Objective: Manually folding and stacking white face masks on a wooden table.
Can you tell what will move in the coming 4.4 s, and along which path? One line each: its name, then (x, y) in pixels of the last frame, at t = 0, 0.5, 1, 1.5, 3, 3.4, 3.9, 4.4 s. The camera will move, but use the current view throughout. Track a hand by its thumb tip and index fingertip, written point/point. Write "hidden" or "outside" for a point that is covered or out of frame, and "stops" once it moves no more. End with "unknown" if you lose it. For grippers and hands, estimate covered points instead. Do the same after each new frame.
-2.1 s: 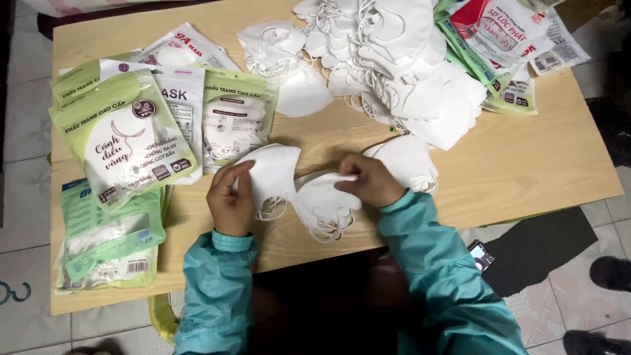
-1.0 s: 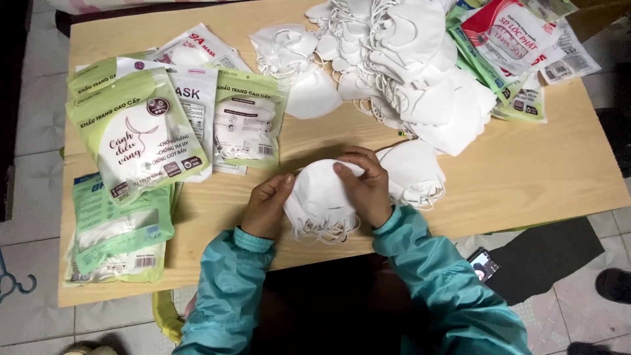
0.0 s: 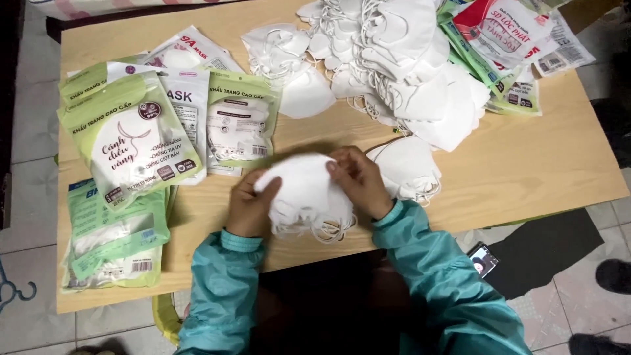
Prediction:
stack of white face masks: (301, 192) (273, 176) (275, 182) (278, 179) (281, 180) (274, 176) (276, 176) (305, 191)
white face mask: hidden (326, 200) (319, 189) hidden hidden hidden hidden hidden
white face mask: hidden hidden hidden hidden (328, 201) (325, 203) (335, 181) (315, 181)
left hand: (276, 178)/(274, 173) (251, 173)/(250, 164) (267, 174)/(269, 170) (255, 173)/(249, 162) (252, 172)/(249, 176) (242, 167)/(239, 166) (251, 171)/(256, 162) (286, 177)/(284, 170)
right hand: (328, 167)/(330, 159) (335, 187)/(334, 173) (341, 174)/(340, 169) (328, 192)/(331, 165) (326, 192)/(332, 160) (332, 195)/(337, 184) (349, 170)/(353, 155) (333, 175)/(338, 154)

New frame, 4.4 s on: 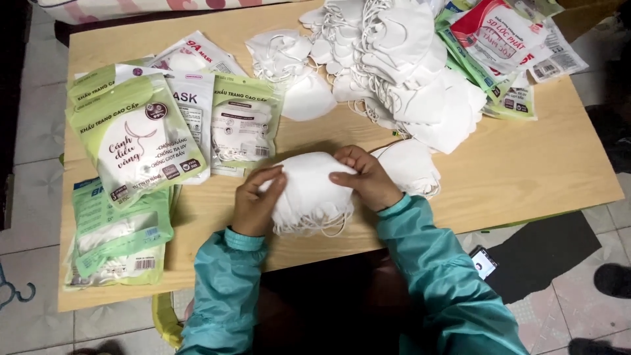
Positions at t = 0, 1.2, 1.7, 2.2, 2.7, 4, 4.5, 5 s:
stack of white face masks: (304, 192) (280, 179) (279, 181) (280, 177) (314, 185) (312, 164) (310, 170) (316, 167)
white face mask: hidden (329, 201) (329, 201) (329, 208) (325, 182) hidden hidden hidden
white face mask: (408, 166) (408, 166) (408, 166) (408, 166) (408, 166) (378, 150) (348, 160) (350, 151)
left hand: (286, 179)/(283, 172) (250, 167)/(249, 171) (252, 170)/(244, 159) (252, 173)/(256, 165) (283, 161)/(294, 161) (291, 154)/(289, 142) (303, 160)/(308, 157) (292, 154)/(295, 148)
right hand: (332, 177)/(336, 157) (334, 184)/(335, 155) (344, 175)/(344, 166) (333, 197)/(334, 189) (332, 176)/(334, 164) (387, 143)/(395, 118) (366, 147)/(369, 131) (370, 147)/(377, 131)

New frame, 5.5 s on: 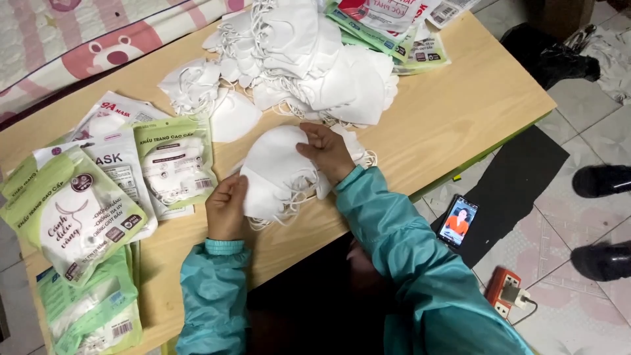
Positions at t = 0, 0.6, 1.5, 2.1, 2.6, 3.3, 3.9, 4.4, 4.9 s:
stack of white face masks: (264, 187) (262, 190) (255, 178) (257, 190) (261, 184) (264, 188) (263, 190) (264, 191) (259, 190)
white face mask: hidden hidden (317, 164) (303, 180) hidden hidden hidden hidden hidden
white face mask: hidden hidden hidden hidden (332, 157) (329, 160) (297, 152) (279, 161) (283, 154)
left hand: (237, 179)/(239, 174) (237, 182)/(238, 173) (225, 181)/(212, 165) (237, 182)/(240, 178) (236, 181)/(235, 188) (239, 182)/(235, 183) (239, 181)/(238, 172) (244, 181)/(245, 176) (231, 181)/(231, 175)
right hand: (296, 146)/(301, 126) (299, 145)/(298, 126) (330, 163)/(333, 140) (308, 166)/(306, 159) (341, 150)/(348, 127) (347, 142)/(349, 135) (318, 135)/(320, 130) (302, 144)/(300, 145) (315, 131)/(311, 134)

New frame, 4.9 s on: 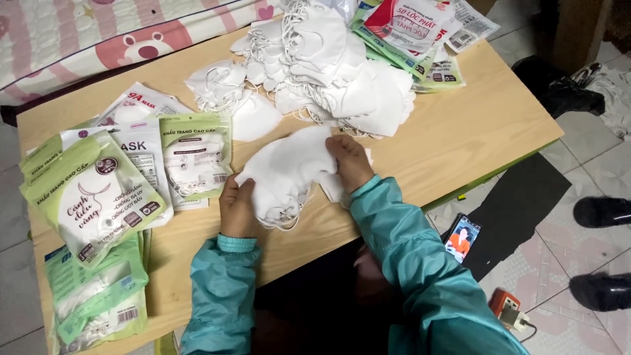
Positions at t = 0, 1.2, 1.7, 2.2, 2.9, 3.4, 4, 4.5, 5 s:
white face mask: hidden (329, 176) (334, 172) (288, 180) hidden hidden hidden hidden hidden
white face mask: hidden hidden hidden hidden (329, 173) (316, 186) (296, 198) (287, 185) (292, 192)
left hand: (248, 179)/(248, 173) (262, 184)/(270, 175) (252, 184)/(258, 174) (270, 184)/(264, 189) (261, 184)/(265, 174) (258, 182)/(258, 177) (267, 192)/(274, 187) (247, 184)/(255, 183) (263, 183)/(266, 183)
right hand: (331, 138)/(327, 141) (325, 159)/(326, 144) (342, 160)/(345, 151) (298, 174)/(299, 163) (341, 159)/(340, 148) (319, 172)/(320, 159) (296, 183)/(297, 168) (319, 171)/(318, 162) (313, 168)/(309, 163)

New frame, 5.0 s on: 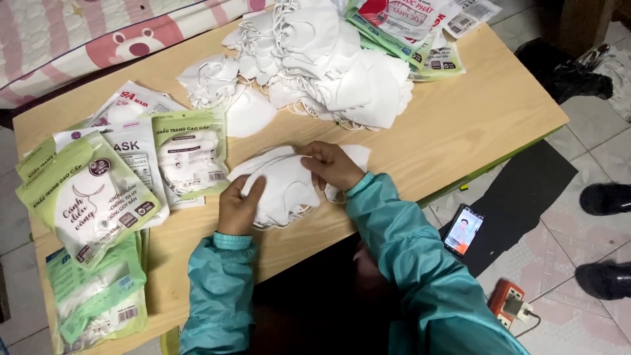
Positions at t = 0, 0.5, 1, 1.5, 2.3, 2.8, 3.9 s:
stack of white face masks: (271, 183) (273, 181) (270, 182) (269, 182) (275, 193) (272, 194) (250, 199)
white face mask: (350, 163) (332, 170) (325, 172) (315, 177) (229, 187) (156, 236) hidden
left hand: (257, 177)/(259, 177) (255, 179)/(251, 176) (243, 176)/(241, 167) (238, 179)/(248, 169) (252, 176)/(259, 177) (239, 178)/(257, 171) (227, 197)/(236, 183)
right hand: (306, 160)/(303, 155) (342, 164)/(354, 142) (346, 161)/(352, 150) (349, 157)/(354, 148) (312, 153)/(320, 143) (280, 183)/(286, 163) (301, 167)/(297, 148)

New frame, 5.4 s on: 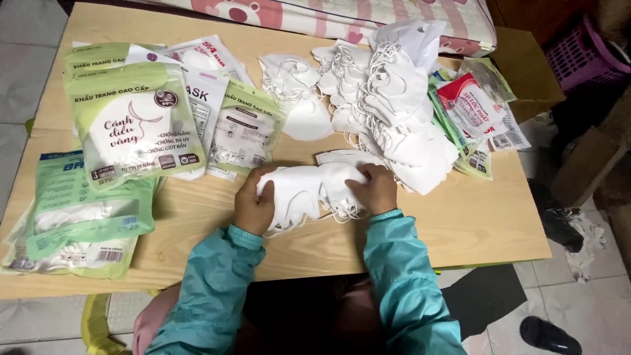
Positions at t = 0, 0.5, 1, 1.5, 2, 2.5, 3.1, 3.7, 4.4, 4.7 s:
white face mask: (342, 182) (335, 182) (297, 199) hidden hidden hidden hidden hidden hidden hidden
white face mask: hidden hidden (343, 175) (349, 177) (302, 197) hidden hidden hidden hidden hidden
left hand: (268, 179)/(276, 168) (287, 180)/(285, 174) (278, 187)/(281, 180) (273, 182)/(280, 176) (284, 187)/(284, 181) (277, 189)/(286, 181) (283, 185)/(279, 184) (276, 189)/(283, 180) (277, 184)/(270, 181) (277, 184)/(272, 177)
right hand: (348, 183)/(360, 171) (353, 173)/(359, 171) (347, 177)/(362, 162) (371, 170)/(374, 165) (350, 177)/(358, 168) (361, 180)/(365, 173) (332, 189)/(336, 180) (354, 176)/(357, 168) (349, 187)/(361, 171) (362, 174)/(366, 169)

